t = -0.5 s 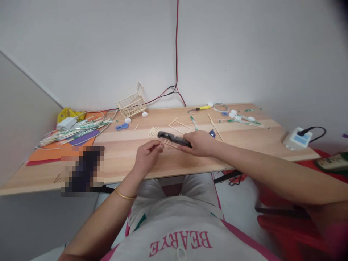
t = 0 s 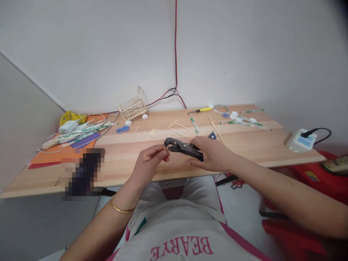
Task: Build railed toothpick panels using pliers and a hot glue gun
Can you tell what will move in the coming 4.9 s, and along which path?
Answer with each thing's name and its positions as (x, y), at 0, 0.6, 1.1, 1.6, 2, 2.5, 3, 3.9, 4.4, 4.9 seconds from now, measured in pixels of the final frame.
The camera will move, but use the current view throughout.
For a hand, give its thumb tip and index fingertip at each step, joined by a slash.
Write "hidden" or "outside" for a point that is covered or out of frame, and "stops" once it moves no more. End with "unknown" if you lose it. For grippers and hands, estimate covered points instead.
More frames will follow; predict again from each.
left hand: (168, 152)/(169, 152) (168, 154)/(169, 157) (167, 152)/(171, 152) (166, 152)/(170, 154) (167, 154)/(170, 158) (166, 152)/(168, 158) (166, 153)/(168, 159) (167, 152)/(169, 153) (168, 153)/(173, 151) (168, 153)/(174, 151)
right hand: (187, 161)/(192, 150) (186, 166)/(194, 154) (186, 165)/(193, 153) (185, 164)/(193, 153) (186, 163)/(195, 154) (185, 163)/(192, 153) (186, 164)/(194, 155) (190, 155)/(194, 152) (193, 161)/(197, 155) (191, 161)/(197, 157)

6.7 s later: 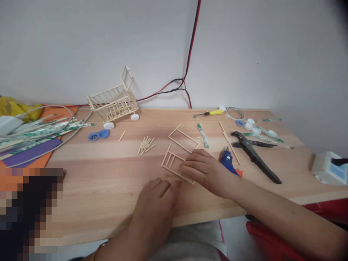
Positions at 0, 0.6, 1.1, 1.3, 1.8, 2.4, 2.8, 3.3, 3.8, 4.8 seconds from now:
short wooden stick: (177, 180) (174, 165) (173, 167) (174, 167) (175, 163) (176, 166) (176, 166) (177, 164) (177, 166) (192, 177)
left hand: (171, 195)/(181, 185) (168, 197)/(176, 173) (168, 196)/(176, 174) (167, 198)/(176, 174) (169, 199)/(176, 174) (168, 196)/(177, 174) (167, 195)/(177, 174) (167, 193)/(177, 174) (167, 193)/(177, 173) (177, 198)/(190, 182)
right hand: (187, 175)/(178, 175) (179, 166)/(174, 169) (176, 165)/(175, 168) (177, 165)/(175, 168) (185, 156)/(180, 156) (180, 161)/(178, 165) (178, 161)/(176, 165) (180, 161)/(177, 162) (179, 162)/(178, 165) (193, 171)/(192, 175)

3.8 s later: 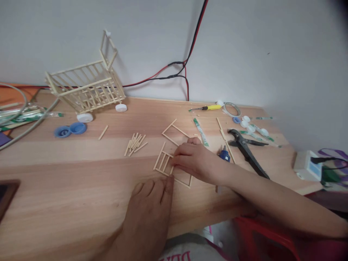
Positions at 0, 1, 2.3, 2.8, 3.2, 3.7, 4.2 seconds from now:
short wooden stick: (172, 169) (188, 181) hidden hidden (186, 182) stops
short wooden stick: hidden hidden (172, 205) (176, 195) (167, 176) (167, 170) (166, 172)
left hand: (159, 199)/(172, 177) (172, 204)/(186, 186) (175, 202)/(171, 188) (170, 203)/(178, 197) (159, 198)/(168, 184) (159, 194)/(166, 179) (159, 194)/(166, 179)
right hand: (175, 164)/(173, 167) (190, 175)/(188, 179) (184, 205)/(176, 203) (182, 201)/(174, 204) (170, 174)/(171, 177) (174, 170)/(171, 169) (171, 170)/(170, 173)

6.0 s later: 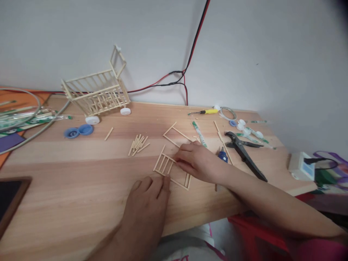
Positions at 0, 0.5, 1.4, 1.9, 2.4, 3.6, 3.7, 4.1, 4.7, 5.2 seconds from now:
blue hot glue gun: (223, 157) (223, 157) (223, 157) (223, 157) (231, 160) (230, 239) (230, 241) (231, 239) (231, 236) (245, 244)
short wooden stick: (170, 167) (170, 168) (167, 170) (197, 233) (166, 220) (187, 260) outside outside outside (171, 226)
left hand: (159, 193)/(168, 177) (159, 193)/(168, 178) (156, 191)/(162, 194) (184, 248)/(195, 247) (169, 229)/(169, 219) outside outside outside outside (177, 240)/(168, 223)
right hand: (177, 163)/(175, 163) (177, 162)/(176, 164) (171, 174)/(172, 173) (217, 227)/(212, 213) (244, 180)/(243, 169) outside outside outside outside outside

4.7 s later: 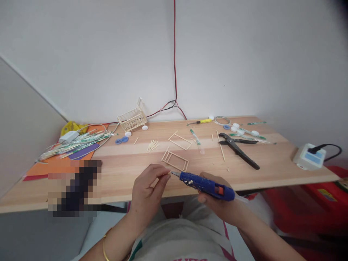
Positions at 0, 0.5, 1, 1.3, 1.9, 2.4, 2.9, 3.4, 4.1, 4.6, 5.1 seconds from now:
blue hot glue gun: (206, 186) (212, 187) (217, 184) (204, 186) (195, 189) (198, 188) (199, 187) (198, 183) (218, 160) (222, 157) (222, 157)
short wooden stick: (169, 172) (163, 164) (161, 166) (158, 165) (157, 163) (161, 164) (162, 164) (162, 163) (165, 166) (174, 173) (177, 182)
left hand: (167, 175)/(172, 174) (165, 167)/(162, 165) (163, 167)/(161, 165) (158, 167)/(156, 166) (157, 164)/(157, 170) (161, 164)/(160, 170) (162, 163)/(162, 170) (162, 165)/(160, 173) (169, 166)/(166, 171) (173, 171)/(171, 174) (174, 178)/(174, 183)
right hand: (194, 195)/(203, 195) (200, 200)/(206, 193) (210, 205)/(194, 181) (189, 203)/(185, 187) (183, 205)/(185, 190) (184, 201)/(192, 192) (185, 199)/(194, 193) (186, 189)/(195, 187) (220, 163)/(218, 159) (179, 172)/(174, 174) (179, 183)/(177, 185)

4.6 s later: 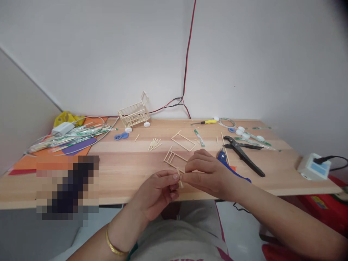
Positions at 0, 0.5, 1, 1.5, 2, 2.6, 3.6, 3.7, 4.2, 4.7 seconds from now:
short wooden stick: (180, 178) (183, 189) (182, 167) (175, 161) stops
left hand: (181, 178)/(178, 180) (182, 186)/(180, 190) (177, 181)/(181, 184) (167, 181)/(173, 171) (169, 187)/(176, 170) (172, 185)/(175, 168) (171, 180)/(175, 169) (171, 180)/(175, 169) (168, 166)/(170, 168) (165, 155)/(166, 154)
right hand: (187, 179)/(182, 180) (187, 191)/(185, 193) (184, 166)/(182, 169) (176, 160)/(177, 163) (177, 160)/(177, 164) (175, 160)/(178, 164) (184, 150)/(181, 152) (188, 149)/(186, 150) (184, 157)/(186, 157) (185, 159)/(186, 159)

